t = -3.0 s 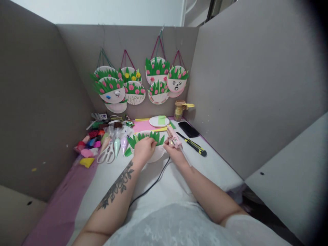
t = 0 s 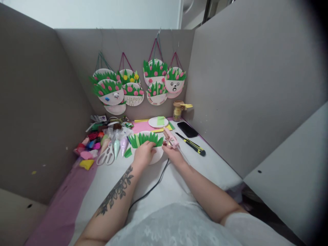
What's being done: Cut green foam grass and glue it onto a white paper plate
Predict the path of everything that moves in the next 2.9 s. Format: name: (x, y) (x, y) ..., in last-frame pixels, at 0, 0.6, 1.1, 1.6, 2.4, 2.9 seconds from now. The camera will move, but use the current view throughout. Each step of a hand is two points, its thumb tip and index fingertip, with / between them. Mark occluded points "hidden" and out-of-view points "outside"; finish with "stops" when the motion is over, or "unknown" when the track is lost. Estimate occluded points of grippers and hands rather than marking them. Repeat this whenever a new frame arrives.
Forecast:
white paper plate with green grass: (150, 147) (151, 147) (152, 150) (157, 136) (158, 143) (158, 146)
pink hot glue gun: (171, 139) (169, 140) (172, 139) (182, 133) (181, 134) (179, 135)
left hand: (154, 150)/(156, 146) (152, 149)/(152, 145) (148, 142)/(146, 142) (143, 139)/(141, 141) (129, 140)/(131, 142) (131, 147)/(131, 146)
right hand: (162, 146)/(165, 141) (161, 149)/(160, 141) (163, 145)/(166, 144) (171, 137)/(175, 134) (171, 141)/(174, 140) (171, 143)/(174, 142)

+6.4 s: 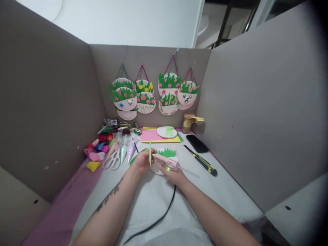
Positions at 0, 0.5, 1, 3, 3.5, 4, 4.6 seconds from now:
pink hot glue gun: (169, 164) (168, 164) (167, 166) (186, 151) (191, 149) (190, 151) (187, 152)
light green grass blade: (150, 154) (150, 153) (148, 153) (148, 150) (140, 142) (143, 142) (153, 146)
left hand: (155, 152)/(154, 151) (154, 152)/(154, 151) (152, 150)/(150, 150) (150, 150)/(149, 152) (142, 143)/(141, 144) (146, 145)/(146, 147) (152, 147)/(153, 150)
right hand: (159, 167)/(156, 156) (160, 169)/(158, 165) (159, 171)/(158, 170) (177, 156)/(179, 154) (180, 151)/(183, 149) (179, 153)/(181, 149) (177, 153)/(183, 144)

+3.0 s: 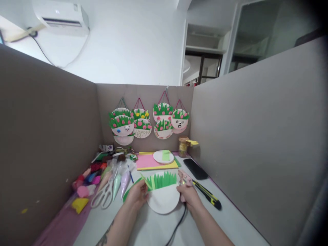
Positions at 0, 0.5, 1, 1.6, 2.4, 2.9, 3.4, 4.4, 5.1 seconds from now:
white paper plate with green grass: (163, 192) (164, 181) (162, 183) (162, 185) (160, 186) (159, 186) (160, 186) (160, 185) (162, 187)
light green grass blade: (145, 180) (137, 171) (140, 171) (150, 176) (157, 177) (159, 179) (159, 179) (160, 178) (161, 178)
left hand: (147, 179)/(146, 182) (139, 172)/(137, 174) (143, 174)/(143, 176) (149, 177)/(150, 180) (155, 185)/(156, 187) (154, 182)/(154, 185) (156, 183)/(156, 185) (157, 186)/(153, 188) (155, 197)/(153, 195)
right hand: (176, 187)/(178, 184) (179, 180)/(182, 178) (177, 182)/(180, 178) (175, 182)/(181, 172) (174, 185)/(177, 176) (173, 185)/(178, 174) (172, 186)/(177, 173) (173, 185)/(177, 178) (174, 187)/(178, 179)

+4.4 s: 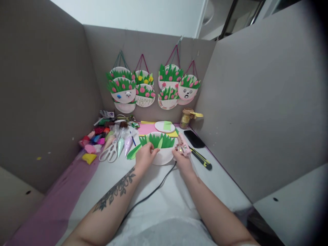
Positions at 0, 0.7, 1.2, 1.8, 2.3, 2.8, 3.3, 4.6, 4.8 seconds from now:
left hand: (157, 149)/(153, 151) (155, 157)/(153, 156) (147, 145)/(143, 148) (142, 139)/(138, 140) (143, 138)/(140, 142) (140, 138)/(138, 145) (142, 140)/(138, 144) (134, 135)/(129, 139) (120, 130)/(117, 132)

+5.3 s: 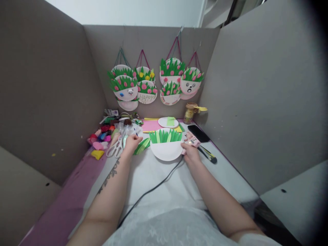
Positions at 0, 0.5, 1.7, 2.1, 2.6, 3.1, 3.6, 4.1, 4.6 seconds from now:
white paper plate with green grass: (167, 144) (167, 144) (164, 146) (161, 150) (161, 156) stops
pink hot glue gun: (192, 139) (191, 140) (188, 141) (186, 140) (183, 142) (173, 151) (172, 153) (171, 154) (171, 156)
light green grass blade: (169, 137) (169, 138) (166, 140) (161, 144) (161, 149) stops
light green grass blade: (145, 144) (145, 144) (140, 129) (144, 134) (150, 137) (154, 142) (155, 144) (153, 143) (151, 143)
left hand: (142, 138)/(138, 141) (140, 139)/(138, 134) (139, 135)/(138, 136) (149, 137)/(145, 137) (153, 136)/(148, 138) (158, 140)/(157, 142) (159, 140)/(157, 144) (158, 140)/(155, 143) (154, 138)/(151, 141)
right hand: (180, 143)/(185, 141) (180, 143)/(185, 141) (178, 144)/(182, 142) (177, 141)/(179, 140) (173, 144)/(174, 146) (164, 155)/(162, 147) (163, 157)/(162, 152) (164, 159)/(161, 154) (164, 160)/(162, 158)

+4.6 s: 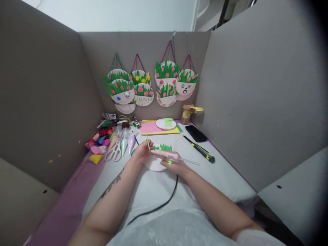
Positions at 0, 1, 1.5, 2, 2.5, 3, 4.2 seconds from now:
white paper plate with green grass: (157, 159) (157, 159) (157, 159) (158, 155) (159, 147) stops
pink hot glue gun: (169, 157) (167, 158) (180, 143) (180, 143) (182, 141) stops
light green grass blade: (159, 151) (159, 151) (159, 151) (160, 148) (161, 141) stops
light green grass blade: (149, 146) (148, 144) (147, 143) (145, 143) (134, 132) (135, 134) (140, 136)
left hand: (152, 140)/(149, 143) (151, 138)/(148, 142) (150, 141)/(147, 143) (149, 143)/(146, 144) (137, 133)/(136, 136) (134, 135)/(135, 140) (140, 139)/(139, 142)
right hand: (162, 162)/(160, 160) (161, 163)/(159, 162) (173, 145)/(174, 145) (172, 152)/(174, 147) (174, 148)/(176, 144) stops

